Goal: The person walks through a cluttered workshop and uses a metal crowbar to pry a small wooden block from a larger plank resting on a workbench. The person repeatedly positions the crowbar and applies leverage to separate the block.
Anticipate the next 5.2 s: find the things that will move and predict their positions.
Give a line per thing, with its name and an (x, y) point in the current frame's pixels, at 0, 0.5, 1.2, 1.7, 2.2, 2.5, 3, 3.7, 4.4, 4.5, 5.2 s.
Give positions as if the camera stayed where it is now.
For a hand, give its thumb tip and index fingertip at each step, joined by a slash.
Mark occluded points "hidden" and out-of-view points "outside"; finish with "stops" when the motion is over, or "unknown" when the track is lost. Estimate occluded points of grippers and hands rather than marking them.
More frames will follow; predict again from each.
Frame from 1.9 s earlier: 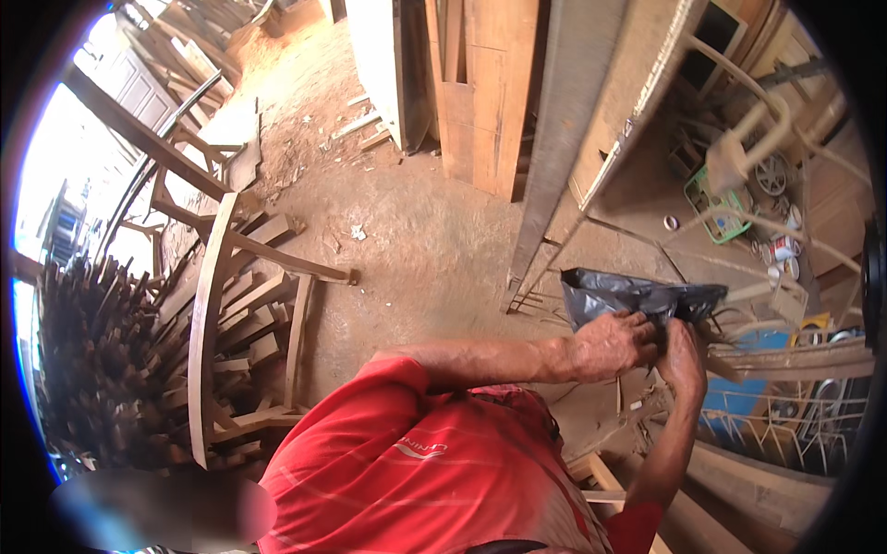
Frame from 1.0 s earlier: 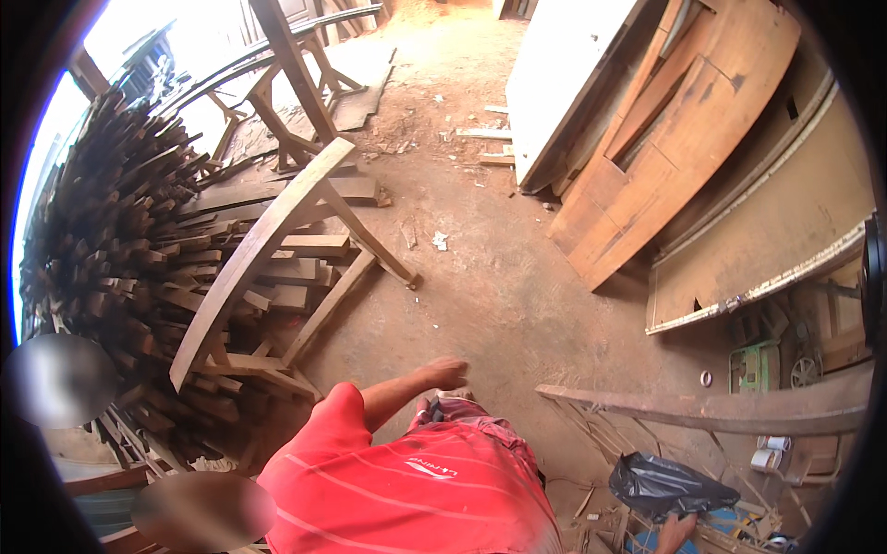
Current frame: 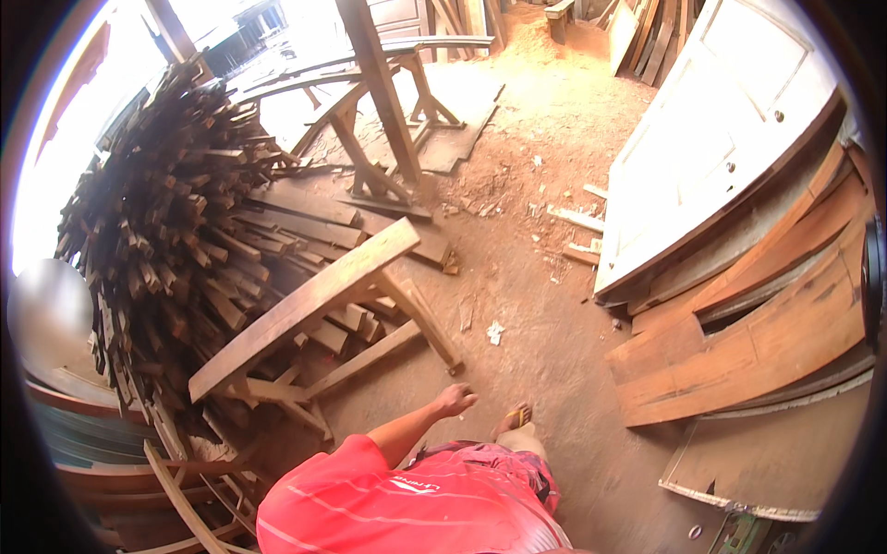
left hand: (475, 400)/(470, 398) (456, 410)/(451, 415) (478, 256)/(470, 262) (490, 139)/(487, 146) (495, 135)/(496, 144) (456, 68)/(465, 79) (455, 63)/(457, 77) (463, 60)/(470, 72) (416, 47)/(408, 45) (409, 51)/(401, 51) (404, 52)/(400, 51)
right hand: (551, 493)/(553, 496) (607, 311)/(609, 315) (586, 252)/(588, 258) (574, 137)/(577, 141) (572, 110)/(574, 114) (571, 104)/(573, 107) (549, 70)/(551, 72) (499, 65)/(503, 67) (443, 60)/(446, 62) (440, 56)/(442, 57) (397, 63)/(399, 65)

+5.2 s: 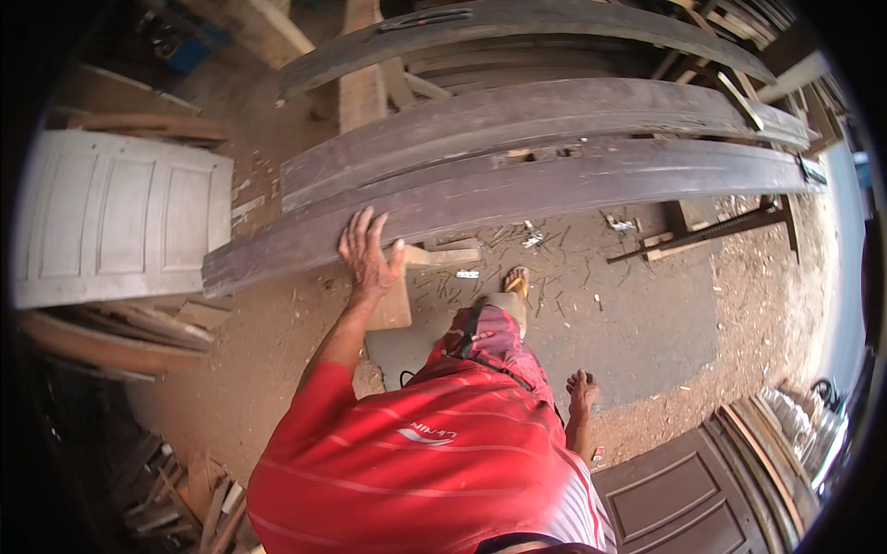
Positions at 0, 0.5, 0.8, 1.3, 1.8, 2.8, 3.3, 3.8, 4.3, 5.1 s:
metal crowbar: (693, 235) (693, 235) (693, 235) (693, 235) (693, 235) (690, 236) (697, 234) (735, 246) hidden hidden
small pale wooden block: (740, 101) (740, 101) (740, 101) (740, 101) (740, 101) (740, 101) (740, 101) (729, 103) (634, 14) (642, 12)
long purple-brown plank with mortise slots: (534, 187) (534, 187) (534, 187) (534, 187) (626, 183) (640, 204) (564, 194) stops
left hand: (399, 243)/(383, 215) (385, 250)/(369, 225) (402, 261)/(382, 242) (439, 214)/(446, 219) (435, 209)/(434, 210) (464, 237)/(426, 254) (677, 113)/(667, 92) (723, 118)/(727, 92) (628, 23)/outside (702, 239)/(696, 227)
right hand: (581, 369)/(577, 372) (604, 337)/(602, 344) (631, 305)/(627, 314) (678, 296)/(674, 303) (673, 316)/(668, 323) (736, 204)/(736, 208) (743, 212)/(743, 218) (740, 219)/(739, 221) (743, 218)/(742, 222) (739, 217)/(731, 215)

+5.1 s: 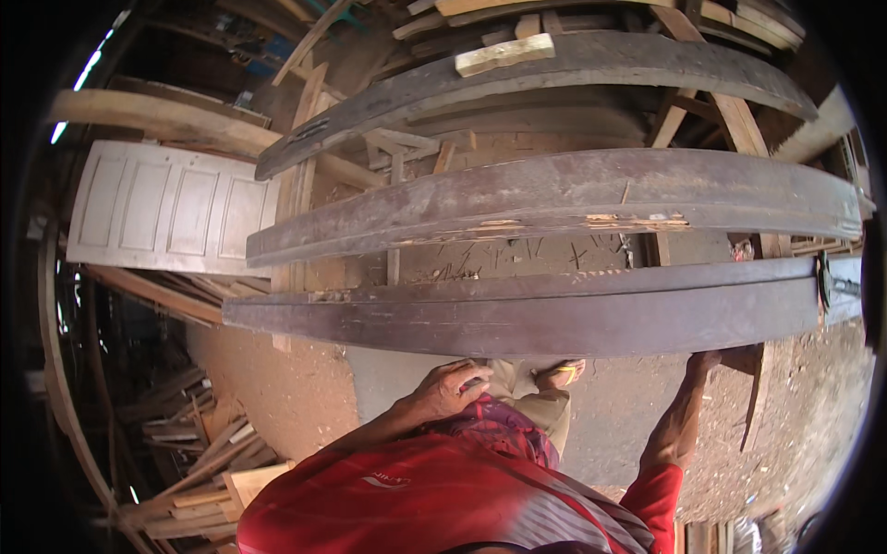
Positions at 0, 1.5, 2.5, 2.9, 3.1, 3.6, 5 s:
metal crowbar: hidden (499, 393) (353, 482) (341, 459) (337, 447) (297, 432) (277, 371)
left hand: (485, 390)/(489, 373) (317, 344)/(348, 338) (309, 387)/(320, 383) (297, 370)/(298, 371) (283, 370)/(283, 372) (273, 329)/(276, 329) (273, 271)/(279, 278)
right hand: (712, 337)/(711, 326) (495, 391)/(496, 397) (344, 471)/(360, 499) (329, 450)/(342, 470) (325, 441)/(337, 459) (285, 427)/(289, 443) (257, 363)/(256, 364)

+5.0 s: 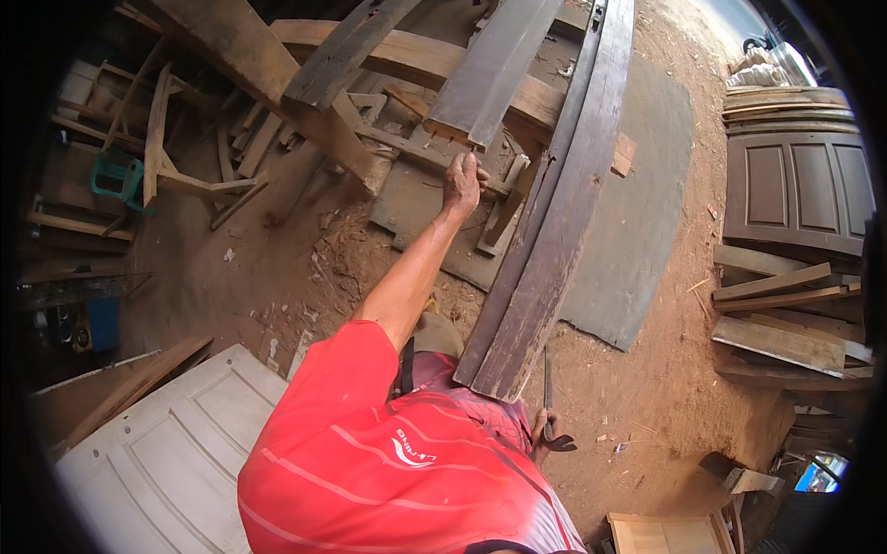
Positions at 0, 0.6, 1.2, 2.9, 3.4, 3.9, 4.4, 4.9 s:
metal crowbar: (547, 402) (533, 423) (510, 425) (445, 394) (438, 385) (443, 389) (437, 379) (429, 367)
left hand: (471, 153)/(479, 165) (475, 156)/(483, 172) (475, 162)/(474, 176) (304, 287)/(306, 290) (328, 311)/(326, 313) (334, 288)/(335, 289) (333, 249)/(331, 253) (421, 142)/(430, 156)
right hand: (544, 411)/(543, 417) (529, 400)/(530, 407) (509, 414)/(508, 415) (421, 395)/(423, 402) (417, 383)/(424, 381) (430, 379)/(431, 387) (425, 367)/(427, 376) (416, 349)/(417, 361)

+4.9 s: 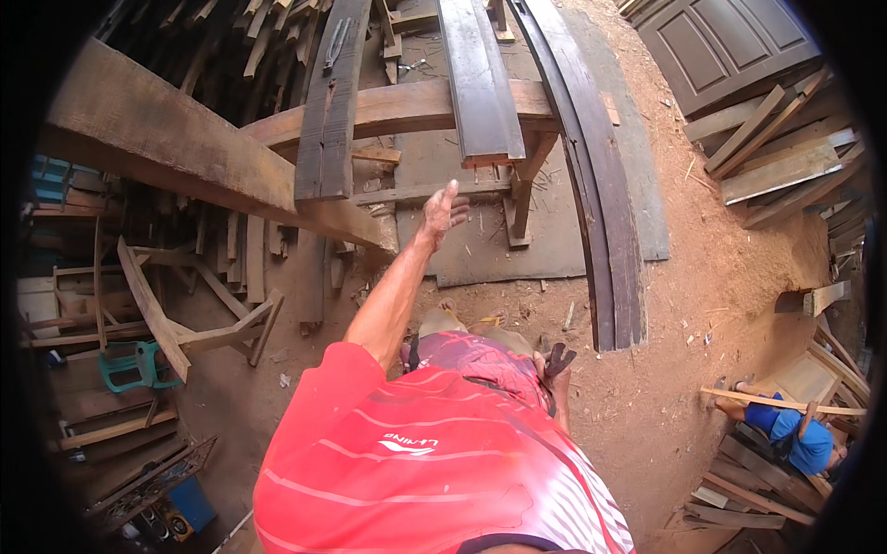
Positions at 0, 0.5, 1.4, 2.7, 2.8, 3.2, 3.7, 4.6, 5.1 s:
metal crowbar: (554, 363) (551, 357) (543, 328) (549, 351) (551, 356) (561, 322) (563, 289) (507, 286) (503, 282)
shorter grey-brown plank with splintered edge: (478, 69) (484, 42) (460, 9) (493, 56) (485, 74) stops
left hand: (450, 183)/(456, 192) (466, 143)/(470, 148) (441, 132)/(435, 133) (464, 158)/(468, 163) (470, 202)/(467, 204) (550, 361)/(553, 348) (566, 314)/(554, 323) (527, 270)/(518, 288) (522, 267)/(511, 283)
right hand: (536, 356)/(542, 365) (535, 355)/(543, 361) (527, 330)/(532, 333) (533, 349)/(539, 353) (536, 353)/(541, 358) (540, 330)/(547, 333) (537, 346)/(558, 330) (507, 377)/(503, 392) (504, 373)/(492, 391)

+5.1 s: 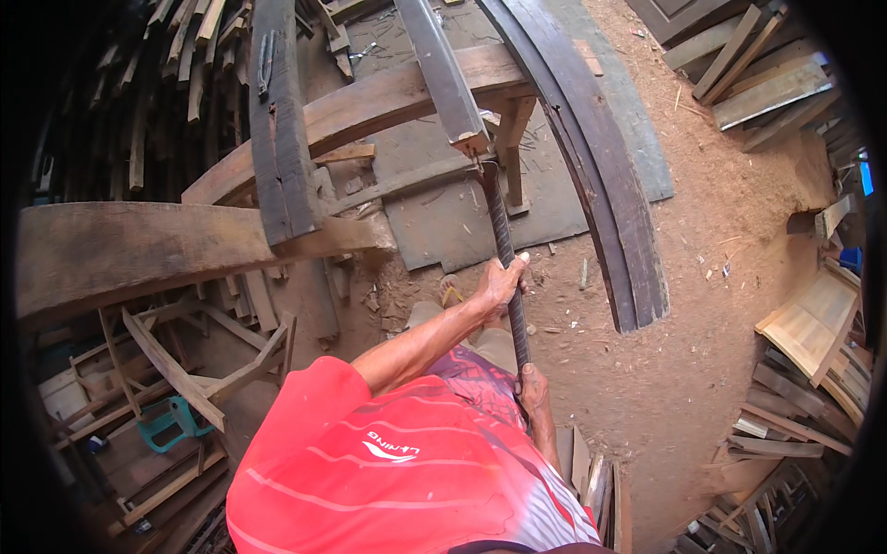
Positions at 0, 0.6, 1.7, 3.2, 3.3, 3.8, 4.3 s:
metal crowbar: (510, 274) (489, 270) (502, 266) (517, 294) (517, 293) (505, 291) (515, 285)
left hand: (526, 257)/(518, 276) (509, 257)/(500, 273) (518, 256)/(514, 266) outside/(286, 0) outside outside outside
right hand: (528, 367)/(520, 384) (515, 374)/(503, 394) (496, 363)/(503, 373) (527, 308)/(535, 324) (525, 301)/(534, 318) (506, 266)/(513, 286) (481, 272)/(487, 293)

